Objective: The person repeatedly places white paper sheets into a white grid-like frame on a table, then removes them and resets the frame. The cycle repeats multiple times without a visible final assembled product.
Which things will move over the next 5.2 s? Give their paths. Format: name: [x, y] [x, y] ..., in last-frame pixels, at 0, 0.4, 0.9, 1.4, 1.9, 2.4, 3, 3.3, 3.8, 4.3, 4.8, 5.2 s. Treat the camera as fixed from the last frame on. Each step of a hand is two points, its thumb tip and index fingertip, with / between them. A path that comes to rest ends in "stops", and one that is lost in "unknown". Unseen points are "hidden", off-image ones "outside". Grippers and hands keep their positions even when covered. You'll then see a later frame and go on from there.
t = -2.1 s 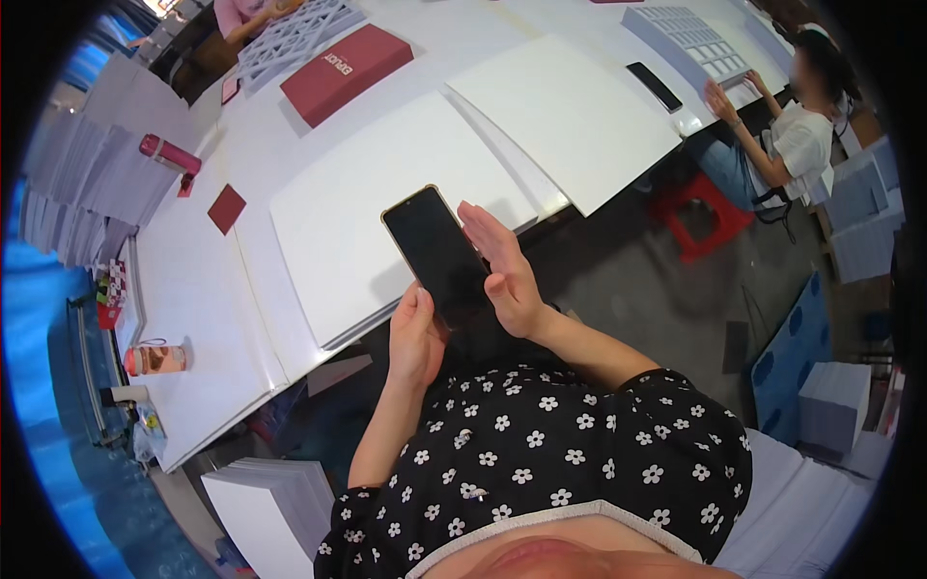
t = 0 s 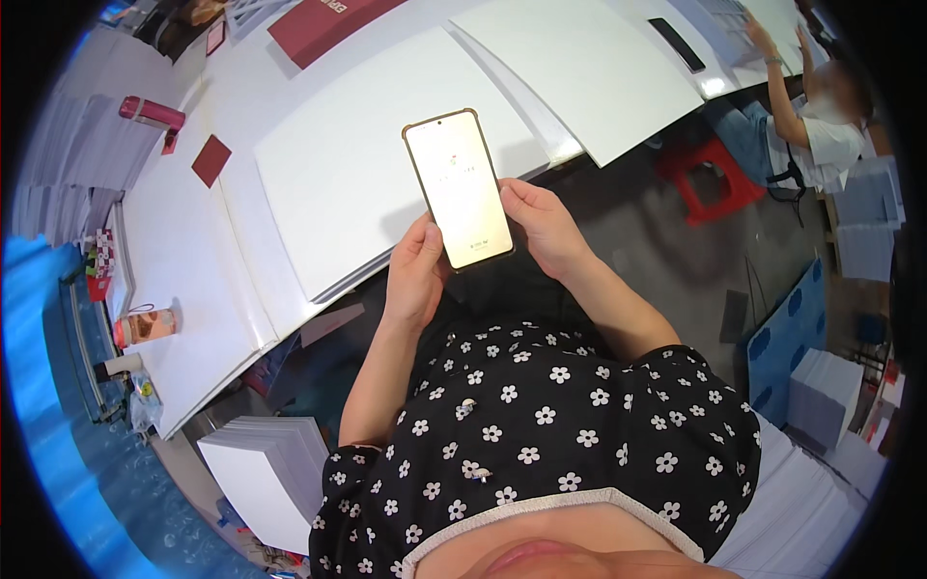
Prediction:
smartphone in a gold-edged case: [458, 188] [564, 121] [552, 101] stops
large white paper sheet: [362, 166] [362, 166] [362, 166] [388, 144] [379, 140] [380, 149] [378, 164] [386, 161] [395, 163] [398, 163] [389, 155] [377, 158]
left hand: [433, 220]/[452, 199] [298, 242]/[311, 223] [251, 252]/[256, 243] [282, 223]/[272, 214] [288, 222]/[272, 208] [291, 220]/[275, 207] [297, 219]/[275, 207] [296, 221]/[279, 207] [283, 222]/[278, 206] [269, 220]/[267, 210] [292, 270]/[306, 280] [283, 283]/[297, 288]
right hand: [502, 188]/[475, 191] [594, 122]/[576, 128] [533, 51]/[536, 59] [433, 44]/[451, 41] [442, 41]/[454, 42] [445, 38]/[457, 40] [451, 30]/[466, 34] [453, 27]/[464, 31] [441, 55]/[462, 46] [565, 91]/[561, 93] [513, 162]/[533, 133] [494, 177]/[515, 145]

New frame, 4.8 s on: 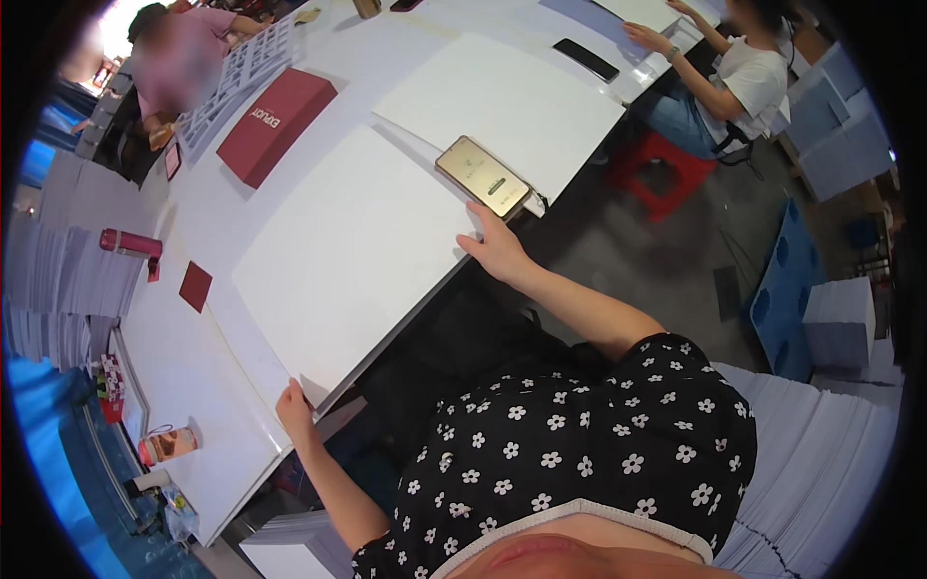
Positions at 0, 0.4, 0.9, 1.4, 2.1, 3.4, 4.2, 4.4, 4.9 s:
white grid frame: [236, 87] [236, 87] [236, 87] [236, 87] [236, 87] [315, 267] [339, 280] [342, 274] [342, 273]
left hand: [292, 380]/[307, 386] [286, 394]/[300, 395] [274, 401]/[283, 400] [269, 393]/[257, 388] [277, 385]/[262, 381] [278, 382]/[264, 379] [304, 414]/[286, 409] [318, 411]/[298, 405] [318, 410]/[308, 418]
right hand: [458, 237]/[470, 202] [444, 257]/[456, 220] [456, 238]/[456, 215] [531, 136]/[537, 122] [437, 87]/[439, 59] [394, 313]/[336, 280] [475, 268]/[480, 216] [477, 274]/[479, 233] [470, 274]/[469, 239]

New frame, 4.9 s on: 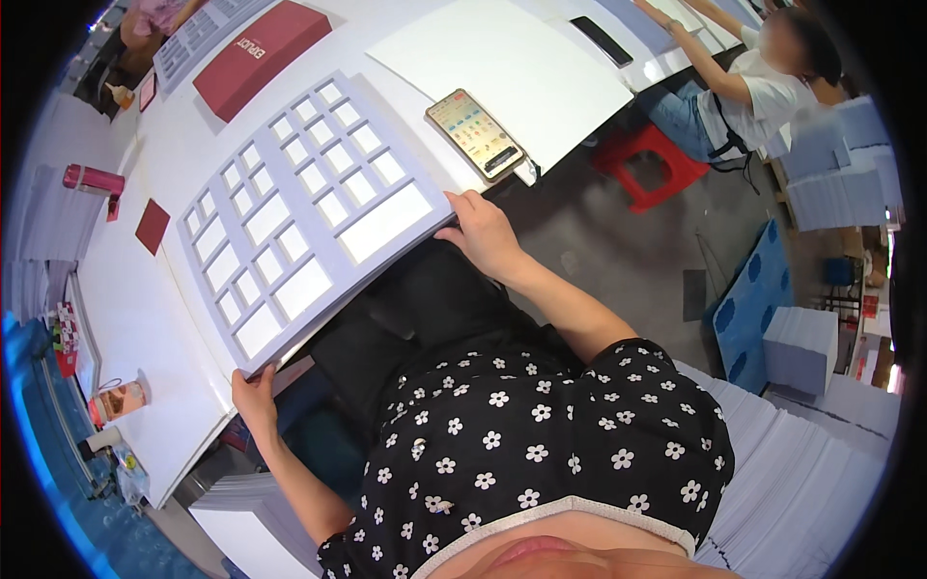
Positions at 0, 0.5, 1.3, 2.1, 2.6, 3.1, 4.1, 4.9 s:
large white paper sheet: [307, 217] [307, 216] [384, 226] stops
white grid frame: [307, 217] [306, 213] [359, 171] stops
large white paper sheet: [507, 75] [507, 75] [507, 75] [497, 66] [508, 70] [646, 17] [230, 275] [185, 265]
left hand: [267, 365]/[256, 373] [267, 372]/[255, 377] [271, 381]/[244, 371] [270, 403]/[256, 394] [263, 398]/[255, 389] [241, 408]/[236, 397] [210, 445]/[187, 433] [203, 444]/[187, 437]
right hand: [444, 235]/[449, 196] [445, 230]/[450, 197] [590, 99]/[623, 80] [604, 78]/[631, 61] [578, 120]/[574, 115] [670, 84]/[679, 72] [352, 195]/[349, 196] [488, 167]/[482, 136]

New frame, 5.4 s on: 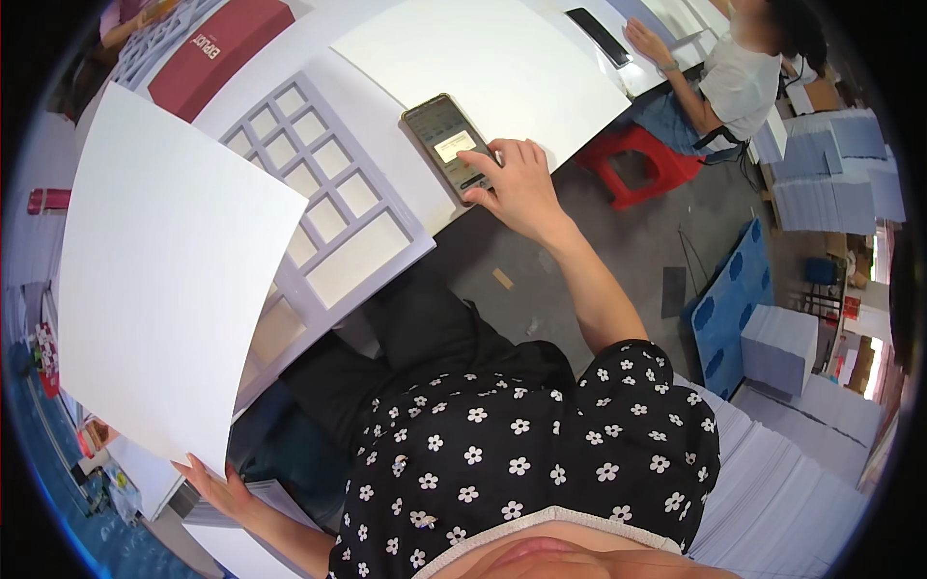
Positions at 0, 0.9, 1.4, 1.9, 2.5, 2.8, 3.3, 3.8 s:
large white paper sheet: [171, 268] [183, 259] [186, 263] [184, 265] [177, 264] [179, 266] [230, 278] [214, 275]
left hand: [199, 457]/[167, 449] [186, 443]/[166, 432] [191, 444]/[179, 433] [189, 444]/[172, 434] [189, 447]/[175, 436] [191, 448]/[175, 438] [207, 449]/[183, 431] [204, 455]/[183, 439]
right hand: [470, 193]/[466, 155] [462, 197]/[463, 156] [471, 189]/[472, 146] [464, 194]/[461, 153] [470, 186]/[475, 142] [487, 175]/[493, 159] [414, 262]/[404, 237] [473, 203]/[475, 164]

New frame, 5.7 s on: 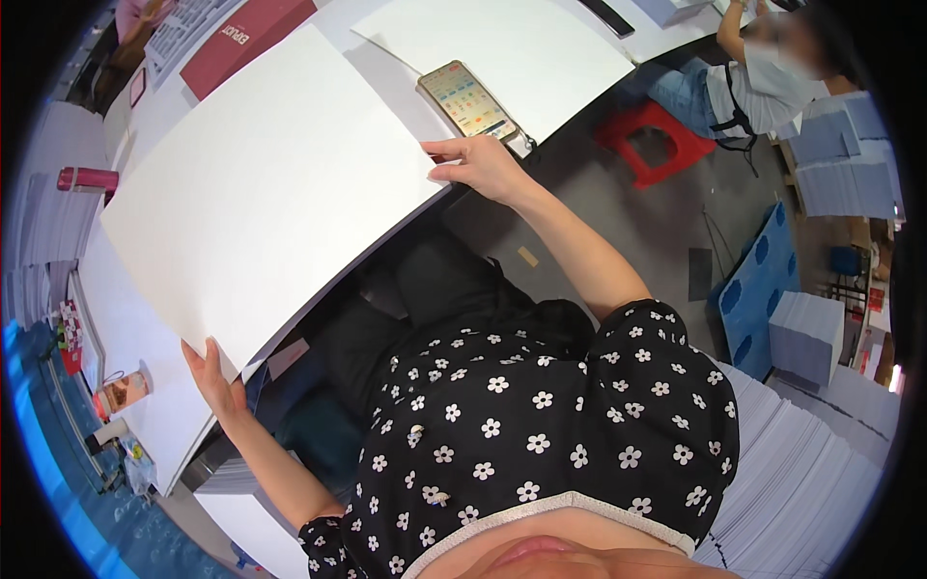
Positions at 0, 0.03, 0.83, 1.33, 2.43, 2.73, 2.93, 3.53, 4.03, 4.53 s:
large white paper sheet: [275, 195] [275, 196] [273, 201] [266, 202] [267, 215] [270, 217] [273, 212] [281, 213] [298, 207] [294, 191]
left hand: [210, 338]/[190, 320] [211, 338]/[190, 320] [212, 337]/[191, 318] [212, 332]/[191, 315] [221, 327]/[200, 312] [225, 327]/[203, 313] [229, 326]/[205, 310] [231, 322]/[218, 302] [237, 328]/[222, 313] [225, 333]/[210, 315]
right hand: [434, 176]/[425, 148] [434, 176]/[424, 148] [435, 176]/[424, 148] [431, 209]/[421, 165] [389, 289]/[352, 246] [394, 283]/[347, 255] [394, 280]/[350, 255] unknown

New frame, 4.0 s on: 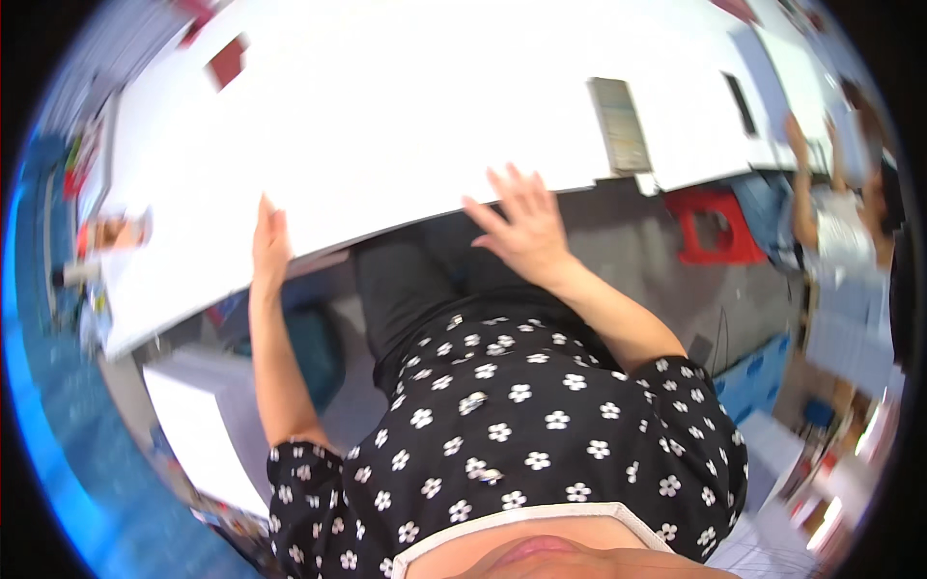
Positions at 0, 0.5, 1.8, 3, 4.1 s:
right hand: [483, 246]/[466, 199] [498, 210]/[534, 147] [456, 26]/[494, 3] [280, 235]/[264, 184] [486, 74]/[502, 36]

